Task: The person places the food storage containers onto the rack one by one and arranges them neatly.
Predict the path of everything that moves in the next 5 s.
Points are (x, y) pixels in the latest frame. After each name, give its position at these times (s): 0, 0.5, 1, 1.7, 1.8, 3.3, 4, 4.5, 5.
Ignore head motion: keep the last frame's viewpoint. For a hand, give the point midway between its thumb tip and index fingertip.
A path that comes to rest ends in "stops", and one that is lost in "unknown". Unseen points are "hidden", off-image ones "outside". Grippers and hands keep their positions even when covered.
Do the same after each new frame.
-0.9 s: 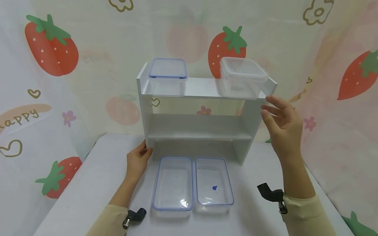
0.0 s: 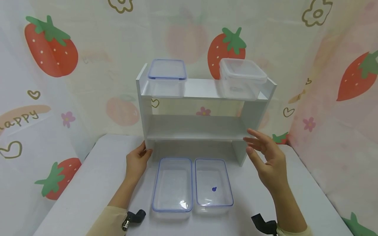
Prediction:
right hand: (243, 139) (236, 154) (228, 165) (221, 178) (220, 179) (214, 189) (213, 190) (215, 188) (217, 186)

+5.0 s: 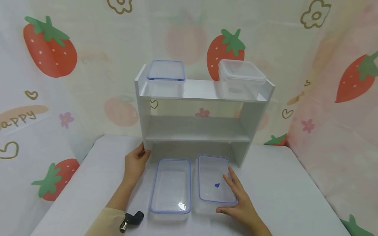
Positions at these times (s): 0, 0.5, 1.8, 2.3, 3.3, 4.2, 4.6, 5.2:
clear container with blue-rimmed lid and blue mark: (216, 182) (217, 181) (216, 180) (218, 178) (209, 169) (201, 159) (196, 152) (191, 143)
right hand: (216, 188) (217, 187) (218, 187) (218, 186) (212, 178) (204, 169) (200, 162) (194, 152)

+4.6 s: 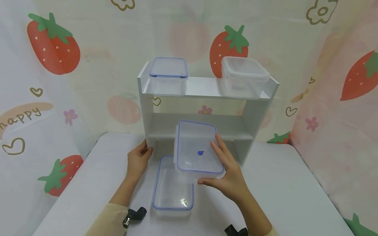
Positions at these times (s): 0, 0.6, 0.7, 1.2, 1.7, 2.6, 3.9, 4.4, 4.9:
clear container with blue-rimmed lid and blue mark: (198, 149) (193, 140) (193, 139) (190, 133) (185, 127) (176, 119) (171, 117) stops
right hand: (202, 160) (197, 149) (196, 148) (193, 141) (189, 134) (180, 124) (175, 121) stops

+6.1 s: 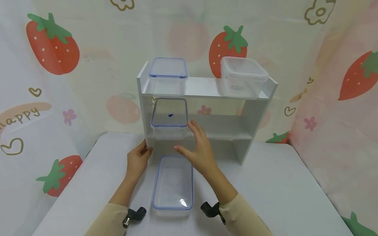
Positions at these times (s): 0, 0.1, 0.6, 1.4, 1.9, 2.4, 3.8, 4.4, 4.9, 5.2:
right hand: (180, 133) (180, 135) (181, 145) (180, 166) (181, 173) (178, 179) (176, 190) stops

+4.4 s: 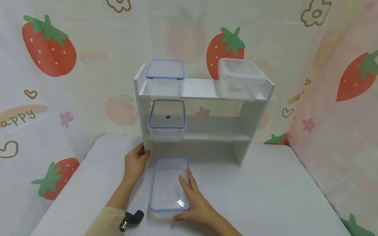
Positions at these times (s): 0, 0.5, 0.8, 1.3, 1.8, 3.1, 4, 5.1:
larger clear container with plain blue-rimmed lid: (170, 187) (171, 186) (172, 184) (173, 180) (178, 175) (207, 164) (220, 145) (225, 131)

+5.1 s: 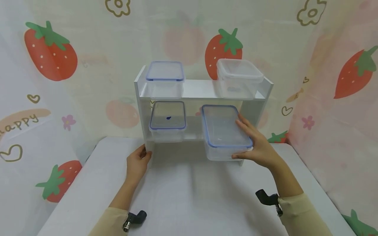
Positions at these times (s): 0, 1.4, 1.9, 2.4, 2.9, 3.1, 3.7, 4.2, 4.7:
larger clear container with plain blue-rimmed lid: (225, 130) (227, 119) (227, 118) (225, 118) stops
right hand: (229, 137) (227, 121) (228, 120) (227, 121) (227, 122) (227, 123) (229, 123) (230, 124) (233, 127)

